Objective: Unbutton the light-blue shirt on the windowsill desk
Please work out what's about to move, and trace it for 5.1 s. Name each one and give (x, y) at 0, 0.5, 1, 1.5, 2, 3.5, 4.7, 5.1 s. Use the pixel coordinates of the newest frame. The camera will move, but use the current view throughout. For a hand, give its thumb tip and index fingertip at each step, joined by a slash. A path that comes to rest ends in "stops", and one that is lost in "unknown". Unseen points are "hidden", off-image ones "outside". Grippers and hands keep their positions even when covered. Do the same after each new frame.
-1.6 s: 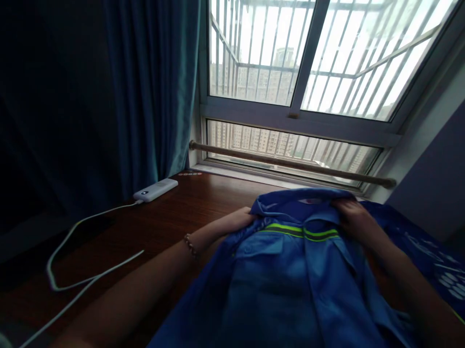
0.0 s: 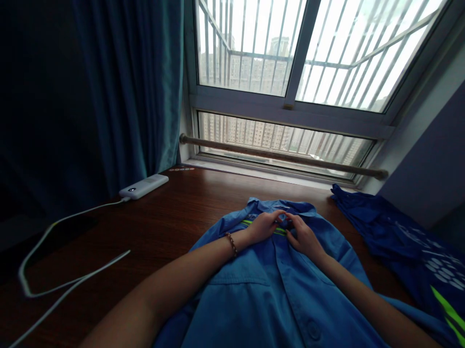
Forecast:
left hand: (277, 226)/(286, 214) (280, 224)/(282, 226) (284, 224)/(271, 225) (284, 226)/(273, 226) (287, 229)/(278, 231) (286, 235)/(282, 228) (285, 223)/(278, 222) (275, 231)/(275, 227)
right hand: (289, 231)/(284, 216) (292, 226)/(288, 220) (284, 234)/(278, 233) (285, 234)/(277, 231) (285, 233)/(282, 233) (286, 229)/(292, 224) (289, 224)/(287, 221) (284, 233)/(280, 234)

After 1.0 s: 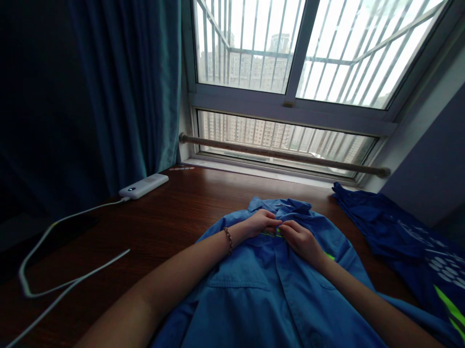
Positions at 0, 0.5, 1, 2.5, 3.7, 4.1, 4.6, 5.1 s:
left hand: (284, 223)/(271, 224) (284, 225)/(273, 225) (287, 228)/(278, 230) (287, 234)/(283, 227) (285, 222)/(278, 221) (275, 230)/(276, 226) (281, 232)/(275, 224) (283, 231)/(280, 229)
right hand: (284, 233)/(278, 232) (285, 233)/(278, 230) (285, 232)/(282, 232) (287, 228)/(293, 223) (289, 223)/(287, 220) (285, 232)/(280, 233) (283, 236)/(279, 236) (284, 233)/(284, 237)

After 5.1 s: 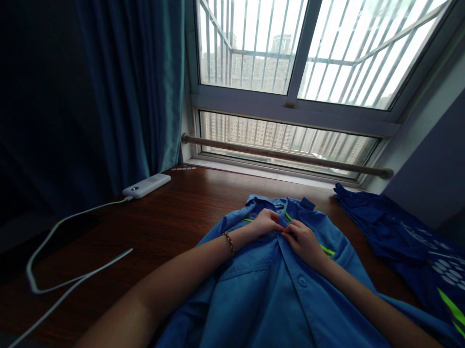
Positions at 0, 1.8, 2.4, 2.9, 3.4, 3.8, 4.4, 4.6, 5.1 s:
light-blue shirt with neon stripe: (278, 271) (273, 259) (273, 259) (274, 259) (274, 260) (274, 259) stops
left hand: (284, 231)/(281, 230) (283, 225)/(276, 224) (286, 228)/(277, 225) (289, 229)/(279, 229) (285, 232)/(285, 231) (284, 231)/(289, 226) (288, 232)/(285, 233) (289, 232)/(287, 233) (273, 222)/(275, 223)
right hand: (285, 233)/(285, 237) (286, 231)/(282, 233) (286, 232)/(281, 227) (287, 230)/(290, 234) (288, 226)/(293, 234) (288, 225)/(290, 231) (291, 226)/(293, 234) (292, 226)/(293, 230) (309, 213)/(311, 210)

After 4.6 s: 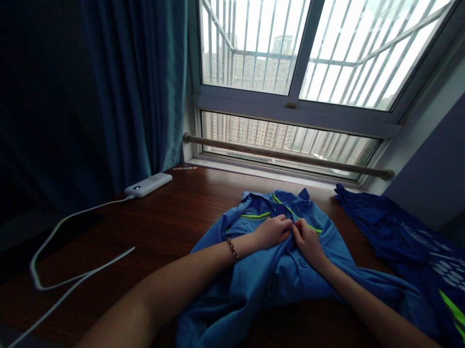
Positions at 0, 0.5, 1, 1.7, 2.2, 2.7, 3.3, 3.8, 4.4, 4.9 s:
light-blue shirt with neon stripe: (276, 259) (276, 256) (279, 260) (275, 249) (275, 245) (276, 245) (275, 249) stops
left hand: (290, 232)/(288, 233) (274, 222)/(276, 223) (310, 234)/(315, 228) (301, 230)/(290, 226) (282, 227)/(278, 226) (283, 227)/(275, 225) (283, 226)/(280, 230) (281, 228)/(289, 229) (286, 236)/(285, 230) (290, 234)/(285, 231)
right hand: (293, 226)/(294, 230) (310, 213)/(312, 210) (322, 203)/(329, 198) (310, 212)/(315, 194) (288, 228)/(282, 226) (288, 231)/(283, 229) (288, 229)/(290, 235) (289, 227)/(288, 230) (285, 230)/(285, 233) (293, 225)/(291, 229)

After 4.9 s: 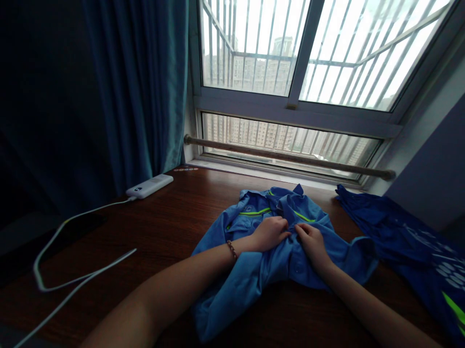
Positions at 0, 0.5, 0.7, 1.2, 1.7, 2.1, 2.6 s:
light-blue shirt with neon stripe: (276, 252) (274, 241) (277, 241) (276, 257) (274, 250) (274, 250) (275, 254)
left hand: (291, 235)/(286, 232) (272, 206)/(271, 210) (263, 207)/(265, 212) (315, 247)/(305, 250) (288, 226)/(282, 226) (293, 226)/(284, 232) (290, 224)/(285, 233)
right hand: (294, 226)/(292, 230) (322, 206)/(321, 207) (335, 200)/(336, 202) (323, 204)/(321, 199) (291, 230)/(283, 228) (291, 230)/(289, 230) (291, 230)/(294, 228)

